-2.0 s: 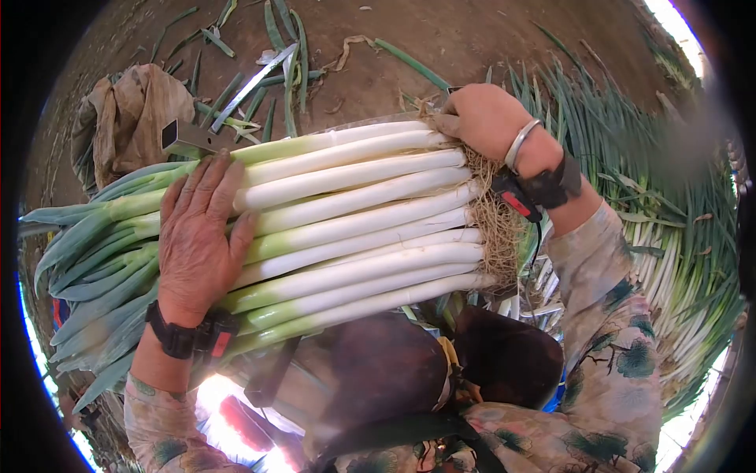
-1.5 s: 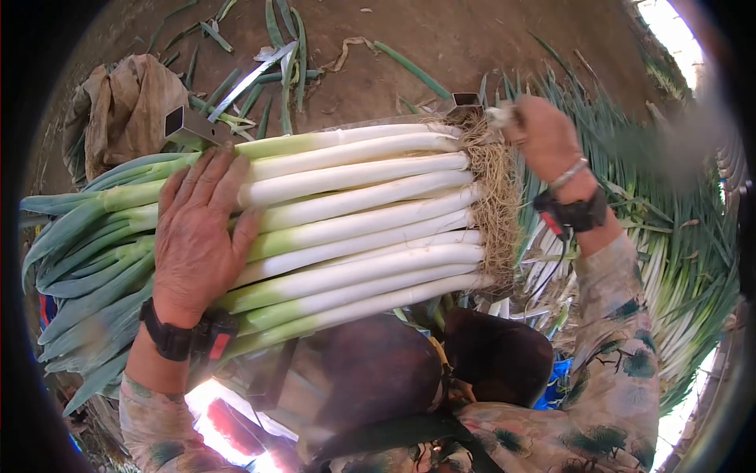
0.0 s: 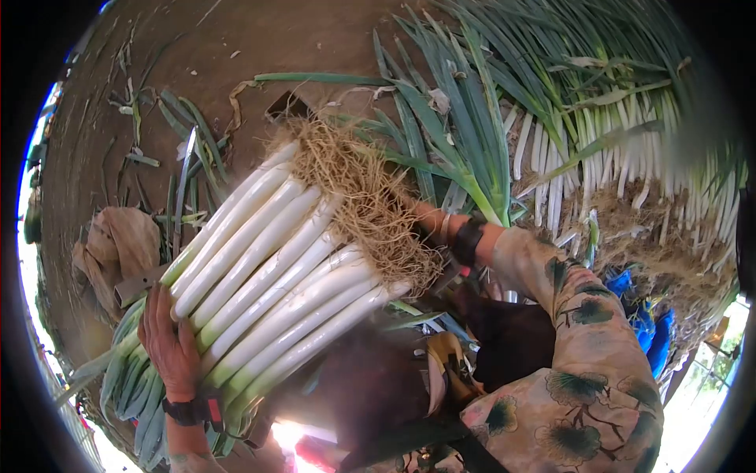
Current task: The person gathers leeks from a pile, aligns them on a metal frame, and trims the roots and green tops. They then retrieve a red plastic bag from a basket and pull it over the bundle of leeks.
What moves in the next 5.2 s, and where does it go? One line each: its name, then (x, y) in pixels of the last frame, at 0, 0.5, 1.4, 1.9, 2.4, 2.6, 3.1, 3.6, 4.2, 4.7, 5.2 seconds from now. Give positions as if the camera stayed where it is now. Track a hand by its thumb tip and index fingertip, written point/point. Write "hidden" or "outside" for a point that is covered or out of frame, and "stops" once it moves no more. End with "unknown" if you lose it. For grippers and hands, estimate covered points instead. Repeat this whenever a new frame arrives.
white plastic basket: hidden (641, 385) (641, 385) (618, 409) (600, 425) (594, 430) (557, 388) stops
red plastic bag: hidden hidden (617, 431) (617, 431) (617, 431) (617, 431) (617, 431) (617, 431) (599, 382) (584, 396) (575, 410)
left hand: (181, 319)/(161, 287) (178, 314)/(160, 285) (253, 321)/(236, 281) unknown
right hand: (416, 219)/(411, 207) (566, 216)/(559, 217) (529, 404)/(530, 402) unknown

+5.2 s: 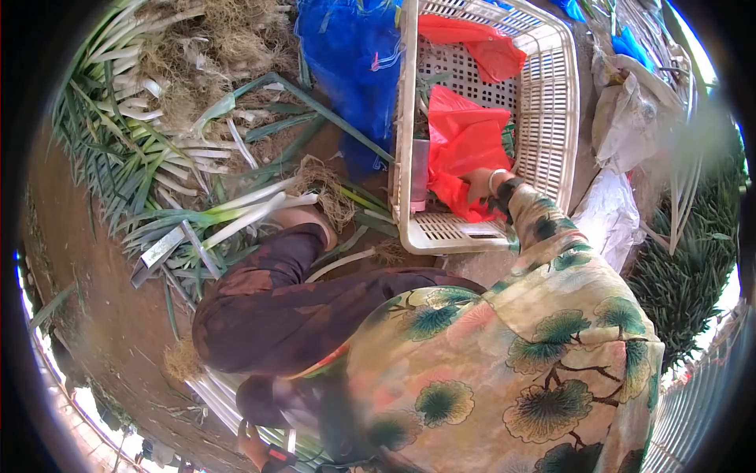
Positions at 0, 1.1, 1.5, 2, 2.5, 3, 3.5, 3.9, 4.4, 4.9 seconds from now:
red plastic bag: (478, 45) (478, 45) (474, 56) (465, 117) (468, 77) (260, 211) (201, 452) outside outside outside
red plastic bag: (465, 151) (461, 192) (461, 192) (461, 192) (461, 192) (461, 192) (461, 192) (461, 192) hidden hidden
left hand: (250, 424)/(243, 420) (266, 443)/(242, 429) (271, 448)/(245, 432) (234, 423)/(227, 419) (219, 415)/(210, 407) (198, 400)/(178, 386) (179, 427)/(165, 408) (177, 468)/(168, 459) outside outside
right hand: (469, 198)/(460, 178) (444, 80)/(446, 68) (431, 64)/(434, 52) (467, 99)/(477, 85) (492, 59)/(497, 57) (228, 102)/(219, 73) (117, 360)/(89, 331) (131, 434)/(122, 408) (123, 440)/(113, 425) (127, 451)/(115, 438)

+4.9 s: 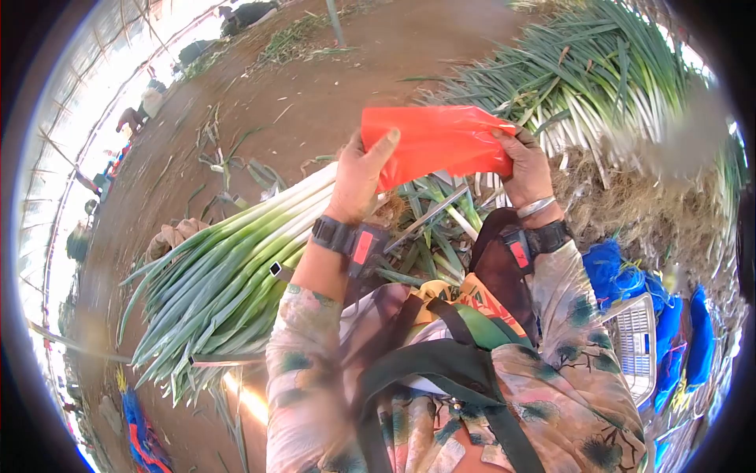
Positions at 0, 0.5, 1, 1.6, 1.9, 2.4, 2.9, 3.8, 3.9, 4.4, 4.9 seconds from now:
red plastic bag: (439, 142) (419, 129) (464, 136) (451, 118) (424, 132) (437, 160) (441, 163) (421, 225) (416, 223) (420, 196) (421, 188)
left hand: (394, 139)/(395, 133) (408, 152)/(410, 140) (420, 140)/(424, 133) (450, 149)/(431, 127) (461, 158)/(465, 154) (419, 170)/(428, 156) (405, 205)/(399, 160) (414, 192)/(425, 191) (409, 189)/(417, 187) (370, 167)/(374, 168) (380, 193)/(386, 190)
right hand: (500, 131)/(496, 123) (494, 139)/(490, 126) (520, 138)/(527, 121) (495, 138)/(500, 136) (442, 190)/(451, 173) (477, 163)/(475, 124) (483, 156)/(490, 147) (436, 189)/(441, 192) (435, 189)/(441, 194) (461, 152)/(447, 146) (473, 132)/(458, 137)

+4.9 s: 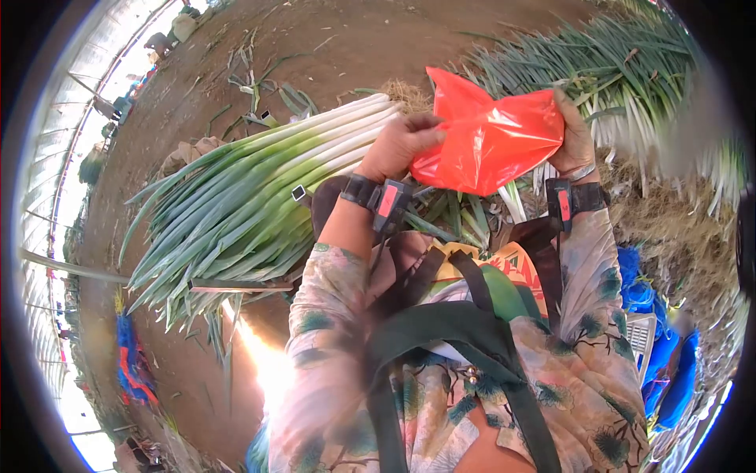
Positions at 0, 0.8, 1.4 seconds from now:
red plastic bag: (487, 136) (446, 174) (413, 136)
left hand: (441, 130)/(446, 129) (432, 128)/(428, 128) (388, 86)/(383, 86)
right hand: (555, 95)/(538, 94) (468, 146)/(470, 153) (419, 101)/(421, 108)

